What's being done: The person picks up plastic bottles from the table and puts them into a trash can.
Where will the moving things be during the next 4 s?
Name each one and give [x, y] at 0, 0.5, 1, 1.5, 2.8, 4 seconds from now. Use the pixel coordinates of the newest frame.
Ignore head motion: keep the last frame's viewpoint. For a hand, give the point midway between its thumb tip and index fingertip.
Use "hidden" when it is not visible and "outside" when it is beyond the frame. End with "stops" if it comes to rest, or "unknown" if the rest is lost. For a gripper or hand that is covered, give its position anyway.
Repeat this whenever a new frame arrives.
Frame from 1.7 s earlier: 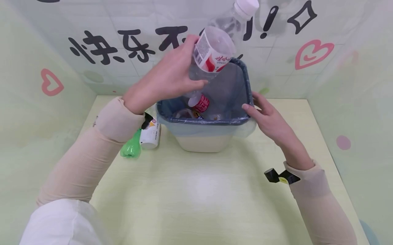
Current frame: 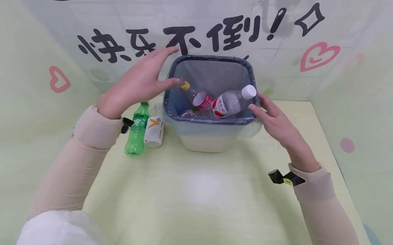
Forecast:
left hand: [174, 64] [160, 69] [150, 82] [139, 94] [134, 121] [129, 124]

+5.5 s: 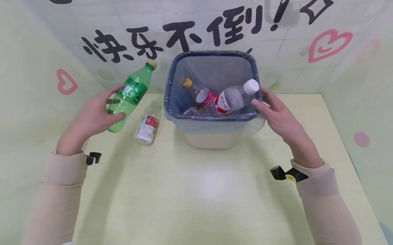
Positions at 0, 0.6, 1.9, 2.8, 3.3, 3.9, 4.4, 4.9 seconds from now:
green soda bottle: [131, 96] [133, 79] [191, 66] [233, 72] [231, 88] stops
left hand: [120, 100] [121, 84] [172, 71] [187, 41] [173, 45] [156, 53] [146, 61] [147, 77]

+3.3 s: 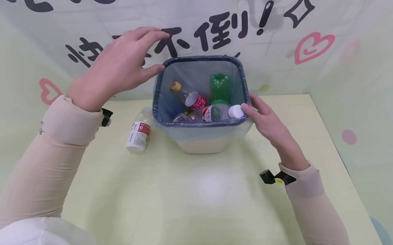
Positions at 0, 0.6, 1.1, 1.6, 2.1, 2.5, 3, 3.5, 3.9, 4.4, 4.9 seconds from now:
small bottle with white, yellow and red label: [140, 131] [140, 131] [140, 131] [140, 131] [140, 131] [140, 131] [140, 131] [139, 131] [142, 130] [142, 128] [128, 118]
left hand: [158, 51] [141, 59] [131, 68] [133, 83] [129, 94] [131, 105] [131, 119] [133, 126] [136, 130] [136, 129] [120, 120]

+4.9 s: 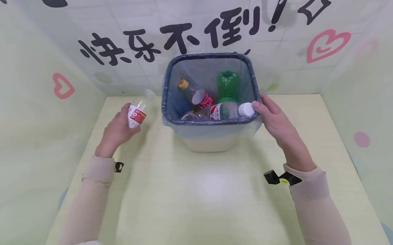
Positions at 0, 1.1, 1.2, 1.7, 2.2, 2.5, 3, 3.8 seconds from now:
small bottle with white, yellow and red label: [138, 114] [121, 76] [122, 74] [137, 66] [159, 64] [177, 65] [200, 100] [201, 101]
left hand: [129, 116] [113, 79] [115, 78] [129, 70] [149, 66] [167, 67] [178, 53] [159, 60]
right hand: [245, 98] [246, 98] [246, 98] [245, 98] [246, 98] [245, 98] [246, 97] [259, 91]

